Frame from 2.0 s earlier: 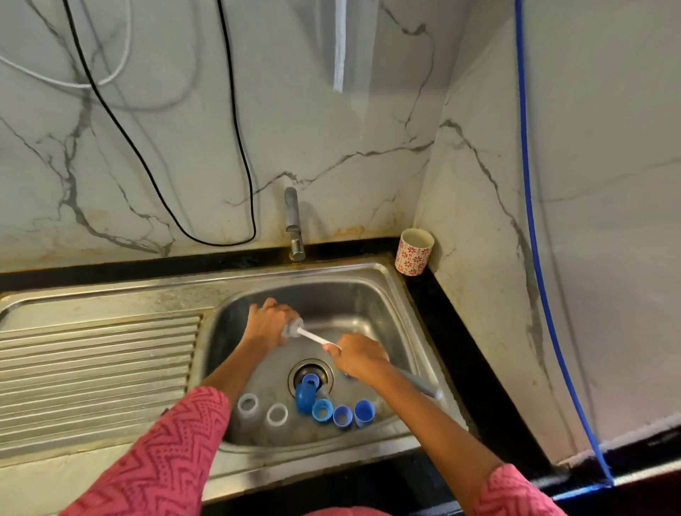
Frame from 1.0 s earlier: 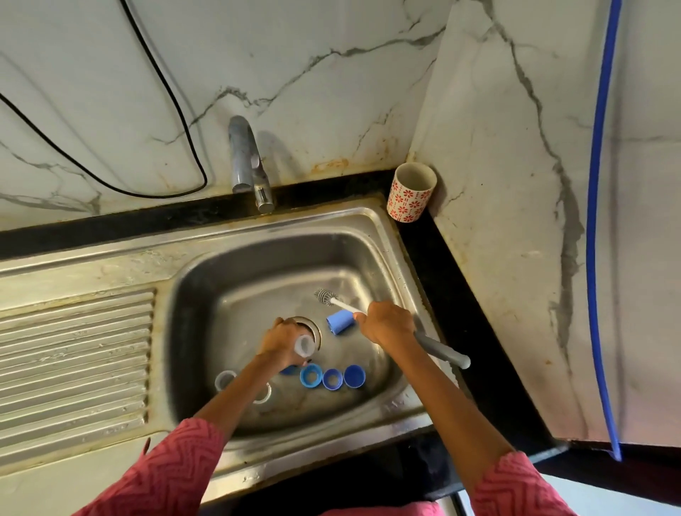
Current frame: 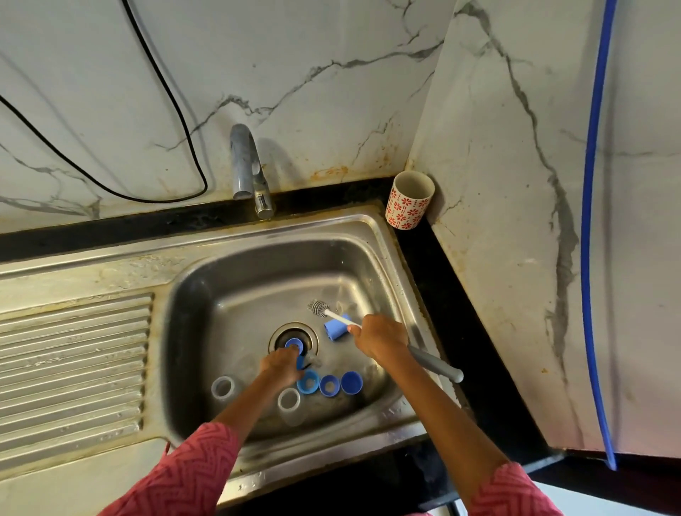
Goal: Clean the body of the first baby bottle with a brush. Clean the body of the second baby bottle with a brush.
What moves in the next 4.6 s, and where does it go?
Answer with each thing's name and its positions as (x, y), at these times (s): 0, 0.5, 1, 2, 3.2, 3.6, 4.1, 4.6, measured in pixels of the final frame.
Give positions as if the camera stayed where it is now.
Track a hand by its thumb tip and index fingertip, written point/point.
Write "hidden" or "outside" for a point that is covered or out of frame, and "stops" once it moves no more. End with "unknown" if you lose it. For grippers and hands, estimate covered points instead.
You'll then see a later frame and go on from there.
bottle brush with grey handle: (383, 340) (371, 337) (383, 345) (339, 321) (362, 323) (362, 327) (346, 318) (359, 340)
bright blue baby bottle: (299, 362) (298, 349) (301, 345) hidden (276, 250) (265, 259) (253, 221) (228, 274)
left hand: (306, 368)/(296, 348) (294, 351)/(290, 336) (311, 356)/(291, 336) (268, 191)/(241, 200) (294, 256)/(284, 236) (269, 230)/(266, 239) (268, 206)/(264, 207) (258, 264)/(234, 252)
right hand: (352, 319)/(368, 325) (342, 316)/(357, 324) (353, 321)/(368, 333) (309, 300)/(326, 304) (338, 307)/(355, 312) (333, 308)/(350, 315) (315, 294)/(332, 302) (324, 314)/(339, 322)

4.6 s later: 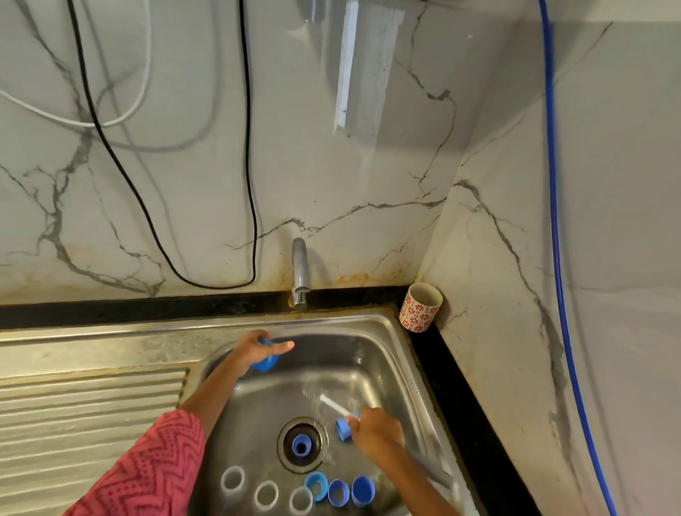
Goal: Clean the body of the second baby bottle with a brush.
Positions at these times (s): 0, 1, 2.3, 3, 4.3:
bottle brush with grey handle: (378, 436) (375, 426) (405, 411) (402, 390) (382, 407)
bright blue baby bottle: (265, 357) (277, 359) (308, 340) (291, 347) (311, 350)
left hand: (292, 350)/(269, 338) (287, 369)/(291, 353) (311, 345)/(317, 333) (294, 361)/(303, 321) (304, 361)/(304, 350)
right hand: (347, 405)/(358, 416) (335, 398)/(349, 408) (363, 391)/(381, 395) (364, 375)/(377, 382) (358, 380)/(364, 399)

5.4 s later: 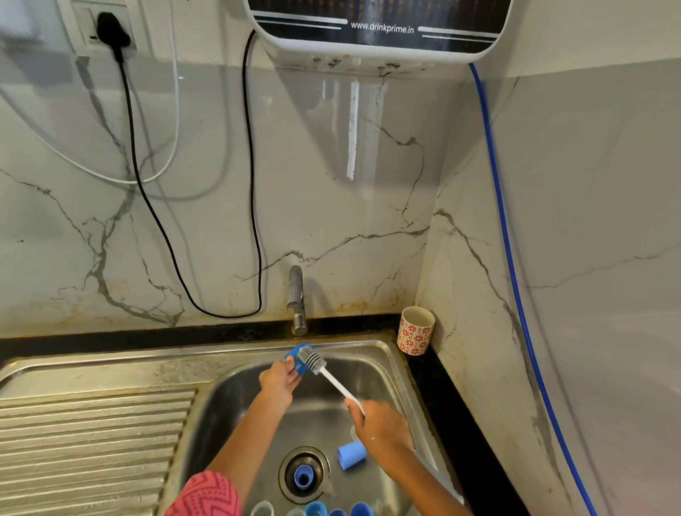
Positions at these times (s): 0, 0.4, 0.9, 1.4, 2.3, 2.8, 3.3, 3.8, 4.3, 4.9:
bottle brush with grey handle: (376, 425) (355, 435) (354, 431) (354, 434) (395, 451) (402, 447) (389, 447) (400, 444) (381, 428) (364, 424)
bright blue baby bottle: (300, 357) (316, 352) (285, 361) (304, 383) (337, 458) (371, 485) (357, 480) stops
light blue baby bottle: (362, 510) (362, 510) (362, 510) (362, 510) (362, 510) (362, 510) (362, 510) (366, 502) (273, 428) (299, 342)
left hand: (296, 362)/(293, 363) (310, 366)/(313, 358) (282, 368)/(278, 364) (294, 388)/(296, 378) (333, 467)/(340, 462) (356, 477)/(363, 475) (329, 506)/(340, 496) (374, 514)/(369, 498) (276, 413)/(281, 425) (307, 316)/(290, 334)
right hand: (352, 394)/(361, 416) (343, 399)/(349, 429) (339, 403)/(347, 437) (339, 400)/(347, 431) (380, 422)/(391, 447) (384, 416)/(392, 446) (370, 423)/(380, 453) (381, 416)/(388, 450) (363, 405)/(370, 435) (347, 403)/(355, 426)

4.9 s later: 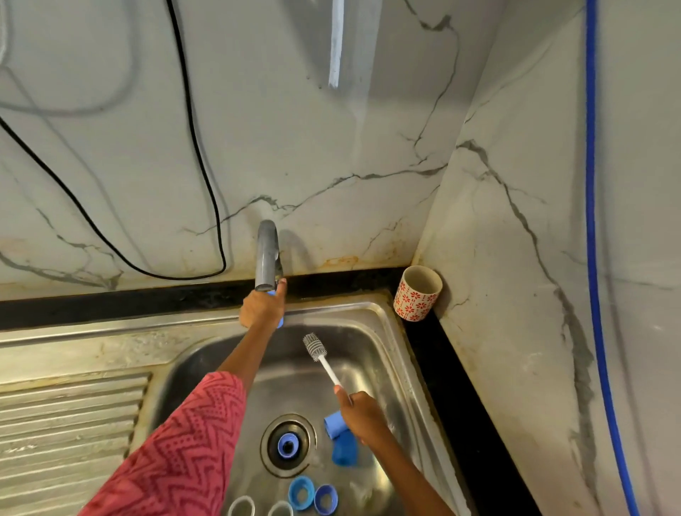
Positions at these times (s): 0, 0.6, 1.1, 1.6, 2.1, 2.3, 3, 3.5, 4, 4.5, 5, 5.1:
bottle brush with grey handle: (356, 410) (346, 412) (351, 412) (336, 431) (328, 425) (338, 429) (332, 441) (338, 460) (321, 459) (322, 451) (322, 459) (322, 457)
light blue baby bottle: (277, 313) (285, 363) (286, 365) (263, 301) (260, 322) (249, 335) (221, 376) (236, 352) (231, 345) (215, 339) (205, 331) (204, 334)
left hand: (285, 281)/(265, 302) (292, 334)/(296, 353) (305, 363)/(296, 352) (282, 292)/(273, 292) (278, 325)/(271, 288) (269, 334)/(259, 326) (228, 380)/(234, 359) (237, 347)/(244, 323) (224, 326)/(242, 298) (206, 326)/(217, 298) (197, 336)/(200, 305) (205, 348)/(202, 312)
right hand: (337, 385)/(346, 414) (329, 386)/(339, 419) (333, 384)/(342, 417) (310, 407)/(325, 434) (307, 398)/(318, 431) (316, 399)/(326, 436) (274, 437)/(305, 446) (278, 423)/(313, 424) (272, 422)/(298, 449) (266, 416)/(293, 452) (277, 421)/(300, 460) (279, 412)/(301, 458)

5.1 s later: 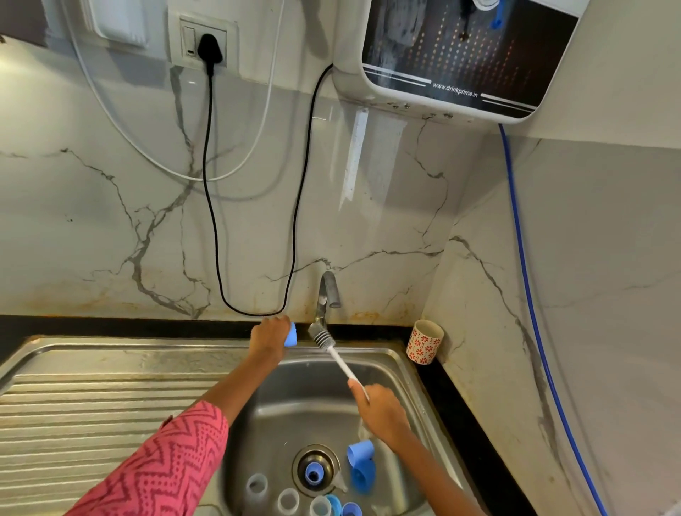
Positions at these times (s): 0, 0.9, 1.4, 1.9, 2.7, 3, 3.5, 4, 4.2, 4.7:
bottle brush with grey handle: (376, 409) (355, 406) (341, 440) (349, 431) (337, 432) (323, 433) (324, 435) (311, 443) (319, 442) (334, 434)
light blue baby bottle: (289, 335) (281, 339) (290, 382) (290, 385) (268, 382) (276, 379) (269, 381) (273, 376) (261, 373) (276, 374)
left hand: (288, 346)/(288, 322) (268, 324)/(273, 340) (282, 382)/(284, 387) (279, 397)/(282, 396) (266, 388)/(271, 385) (272, 384)/(278, 383) (265, 391)/(274, 386) (278, 390)/(282, 381) (272, 389)/(276, 381) (275, 386)/(278, 382)
right hand: (347, 378)/(362, 409) (332, 379)/(341, 409) (330, 407)/(330, 441) (332, 403)/(340, 422) (311, 406)/(322, 439) (300, 403)/(309, 435) (303, 407)/(314, 439) (303, 401)/(299, 434) (300, 404)/(306, 435) (313, 400)/(322, 430)

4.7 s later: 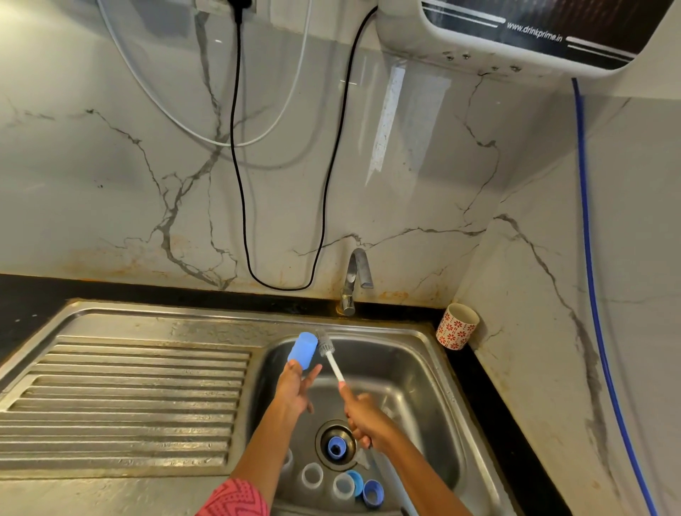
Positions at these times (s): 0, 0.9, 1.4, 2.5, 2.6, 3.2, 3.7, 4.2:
bottle brush with grey handle: (363, 418) (374, 402) (374, 413) (369, 415) (379, 408) (392, 417) (387, 411) (390, 417)
light blue baby bottle: (303, 351) (316, 359) (298, 364) (306, 356) (303, 358) (313, 349) (311, 347) (301, 354)
left hand: (302, 363)/(305, 359) (303, 360)/(308, 360) (305, 362)/(300, 352) (312, 359)/(316, 346) (309, 362)/(312, 348) (316, 351)/(320, 337) (310, 353)/(316, 333) (298, 362)/(302, 336)
right hand: (341, 382)/(350, 413) (352, 372)/(362, 403) (348, 383)/(362, 416) (341, 390)/(358, 394) (344, 389)/(362, 390) (364, 371)/(376, 393) (354, 387)/(370, 403) (355, 391)/(373, 409)

